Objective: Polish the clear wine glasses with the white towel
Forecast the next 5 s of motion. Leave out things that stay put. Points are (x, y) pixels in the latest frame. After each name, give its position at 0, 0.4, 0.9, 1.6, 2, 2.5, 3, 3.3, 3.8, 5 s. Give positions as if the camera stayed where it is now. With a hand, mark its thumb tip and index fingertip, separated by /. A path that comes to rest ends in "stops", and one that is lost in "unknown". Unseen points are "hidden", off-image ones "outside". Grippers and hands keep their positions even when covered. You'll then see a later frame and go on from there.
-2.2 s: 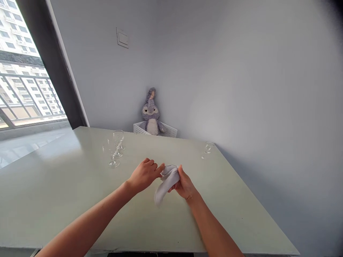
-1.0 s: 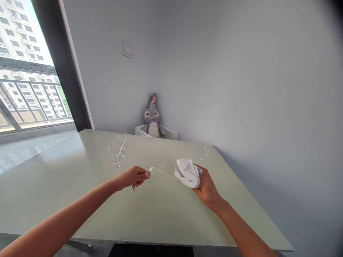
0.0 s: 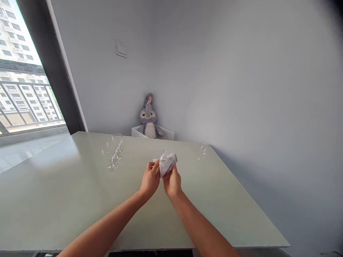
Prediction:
white towel: (167, 163) (161, 173) (164, 173) (160, 177) (158, 181) (156, 198) (156, 198) (156, 198) (156, 198) (160, 188)
clear wine glass: (163, 163) (165, 162) (152, 168) (151, 168) (145, 166) (148, 170) (189, 157) (195, 151) (196, 148) (194, 151)
left hand: (159, 171)/(162, 161) (161, 171)/(164, 170) (153, 164)/(153, 162) (158, 172)/(155, 166) (147, 165)/(141, 161) (155, 174)/(144, 165) (162, 184)/(164, 177) (163, 184)/(165, 181) (162, 184)/(165, 181) (121, 156)/(104, 157)
right hand: (174, 162)/(166, 161) (166, 169)/(161, 170) (173, 165)/(168, 169) (161, 176)/(160, 170) (161, 176)/(159, 176) (159, 176)/(161, 170) (185, 162)/(184, 164) (191, 157)/(190, 158) (191, 156)/(191, 156) (163, 183)/(157, 182)

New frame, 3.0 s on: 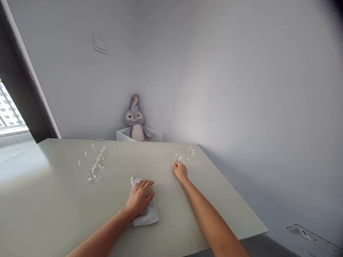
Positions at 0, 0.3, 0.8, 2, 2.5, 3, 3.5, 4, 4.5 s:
white towel: (146, 207) (146, 207) (146, 207) (150, 196) (152, 198) (159, 186) (148, 195) (150, 192) (158, 204)
clear wine glass: (178, 159) (184, 153) (184, 150) (184, 153) stops
clear wine glass: (89, 167) (89, 167) (89, 167) (90, 166) (115, 166) (137, 170) (146, 178) (148, 180) (153, 192)
left hand: (152, 192)/(154, 184) (153, 191)/(155, 188) (152, 191)/(155, 188) (103, 166)/(82, 168) (121, 169)/(112, 166) (140, 175)/(133, 166) (147, 181)/(147, 171) (146, 189)/(147, 179) (152, 201)/(153, 186)
right hand: (174, 164)/(174, 166) (180, 159)/(180, 159) (181, 157)/(181, 157) (153, 190)/(147, 190) (148, 184)/(150, 188) (165, 173)/(166, 178) (147, 188)/(145, 188) (150, 192)/(149, 196) (164, 194)/(162, 208)

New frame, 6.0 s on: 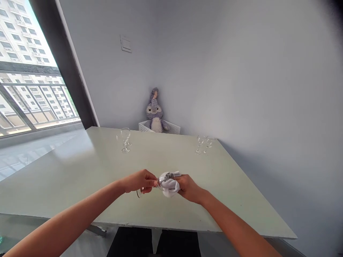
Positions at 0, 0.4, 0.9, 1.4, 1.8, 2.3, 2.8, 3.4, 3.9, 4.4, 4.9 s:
white towel: (169, 183) (166, 171) (164, 162) (161, 168) (165, 168) (160, 173) (174, 170) (161, 188) stops
clear wine glass: (160, 183) (157, 172) (161, 165) (161, 155) (156, 163) (150, 161) (146, 146) (157, 155) (186, 145) (191, 142) (190, 141)
left hand: (159, 184)/(157, 190) (155, 178)/(154, 181) (156, 172)/(157, 166) (158, 166)/(159, 157) (159, 161)/(156, 158) (154, 158)/(156, 160) (147, 147)/(146, 148) (162, 160)/(156, 154) (163, 163)/(158, 154) (162, 163)/(158, 154) (140, 154)/(136, 151)
right hand: (173, 188)/(168, 192) (166, 192)/(162, 179) (171, 159)/(166, 160) (161, 164)/(159, 164) (166, 170)/(162, 170) (164, 180)/(161, 180) (172, 172)/(172, 171) (163, 167)/(163, 165) (182, 152)/(182, 152) (188, 147)/(188, 149) (185, 152)/(184, 152)

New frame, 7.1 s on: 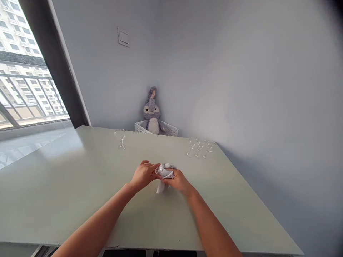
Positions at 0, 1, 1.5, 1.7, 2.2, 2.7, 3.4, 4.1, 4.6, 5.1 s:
white towel: (165, 176) (164, 176) (170, 179) (176, 168) (162, 164) (171, 168) (163, 173) (164, 170) (165, 168) (166, 172)
clear wine glass: (160, 171) (161, 171) (161, 176) (159, 172) (158, 170) (167, 172) (168, 163) (159, 164) (154, 169) (150, 161)
left hand: (161, 176)/(161, 170) (160, 172)/(161, 170) (160, 176)/(158, 186) (157, 171)/(155, 179) (157, 174)/(153, 179) (164, 177)/(163, 173) (157, 173)/(165, 162) (156, 163)/(160, 159) (153, 161)/(153, 164) (151, 159)/(148, 154)
right hand: (163, 182)/(162, 178) (173, 164)/(168, 171) (170, 185)/(168, 184) (177, 169)/(174, 168) (161, 175)/(156, 167) (178, 164)/(178, 170) (162, 172)/(159, 167) unknown

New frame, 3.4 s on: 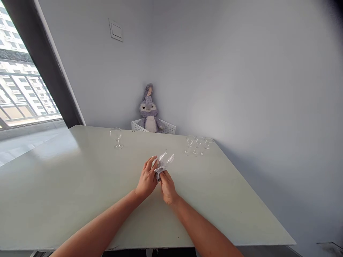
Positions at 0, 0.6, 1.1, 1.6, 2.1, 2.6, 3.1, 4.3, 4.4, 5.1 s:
white towel: (160, 172) (161, 169) (162, 167) (163, 171) (147, 189) (147, 190) (147, 190) (147, 190) (147, 190) (148, 176)
clear wine glass: (165, 161) (156, 162) (151, 168) (146, 161) (137, 157) (180, 157) (191, 152) stops
left hand: (154, 172)/(162, 160) (153, 162)/(157, 157) (150, 160)/(150, 163) (148, 158)/(144, 153) (146, 159)/(136, 151) (165, 178)/(161, 161) (162, 174)/(162, 170) (159, 170)/(159, 167) (146, 160)/(146, 157) (123, 155)/(120, 154)

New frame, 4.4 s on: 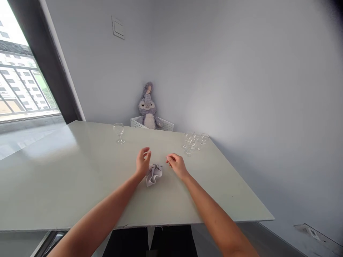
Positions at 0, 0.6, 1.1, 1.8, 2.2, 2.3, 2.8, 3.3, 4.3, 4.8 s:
white towel: (154, 175) (152, 167) (162, 167) (162, 169) (164, 168) (166, 165) (160, 168) (167, 163) (155, 169) (160, 169)
clear wine glass: (119, 132) (119, 132) (119, 132) (119, 132) (119, 132) (127, 133) (156, 153) (154, 152) (158, 161) (158, 163)
left hand: (149, 152)/(149, 150) (127, 149)/(124, 148) (128, 149)/(124, 147) (123, 143)/(115, 142) (126, 133)/(115, 130) (134, 135)/(127, 132) (157, 158)/(157, 148) (156, 157)/(153, 146) (159, 162)/(163, 154) (158, 170)/(163, 161)
right hand: (169, 157)/(167, 159) (153, 174)/(151, 169) (172, 153)/(170, 156) (166, 160)/(170, 167) (170, 154)/(169, 158) (175, 151)/(173, 154) (160, 161)/(156, 153) (174, 155)/(171, 148) (165, 156)/(157, 160) (159, 169)/(158, 171)

